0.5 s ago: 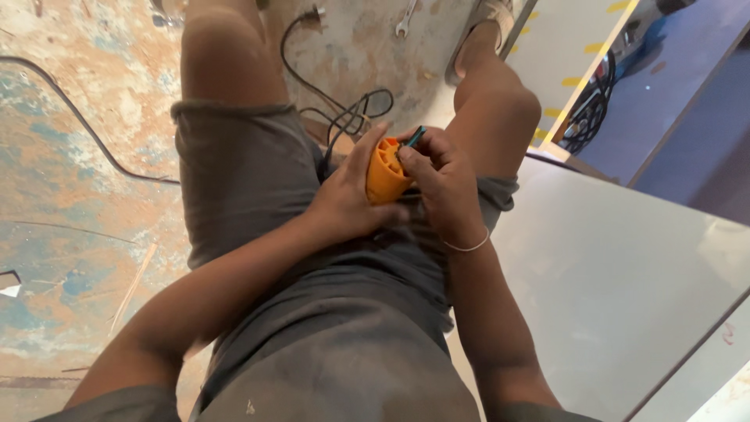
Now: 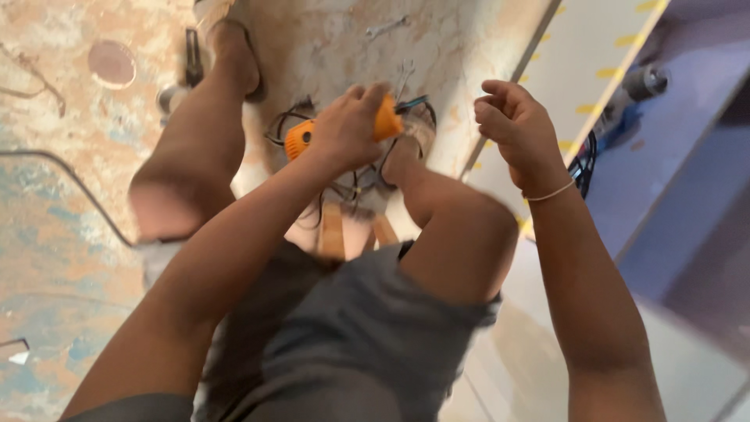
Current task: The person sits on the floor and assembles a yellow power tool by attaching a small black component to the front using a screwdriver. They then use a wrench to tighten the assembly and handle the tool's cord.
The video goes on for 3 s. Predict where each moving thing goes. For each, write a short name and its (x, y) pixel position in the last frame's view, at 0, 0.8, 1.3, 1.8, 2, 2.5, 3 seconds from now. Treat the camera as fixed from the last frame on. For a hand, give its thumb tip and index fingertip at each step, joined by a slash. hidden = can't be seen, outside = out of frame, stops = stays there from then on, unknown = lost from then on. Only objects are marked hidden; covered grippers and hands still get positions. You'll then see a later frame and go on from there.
yellow corded power tool: (342, 129) (345, 72) (348, 53) (348, 53) (348, 53) (353, 52) (343, 72)
silver open-ended wrench: (388, 26) (412, 53) (400, 64) (409, 58) (411, 62) (411, 65) (387, 73)
left hand: (377, 148)/(384, 89) (358, 83)/(369, 50) (391, 43)/(390, 27) (393, 43)/(398, 30) (394, 50)/(399, 37) (377, 56)/(380, 36) (366, 83)/(369, 52)
right hand: (480, 109)/(480, 91) (416, 63)/(418, 56) (409, 76)/(403, 72) (423, 58)/(421, 45) (427, 57)/(423, 41) (415, 64)/(416, 59) (387, 63)/(390, 55)

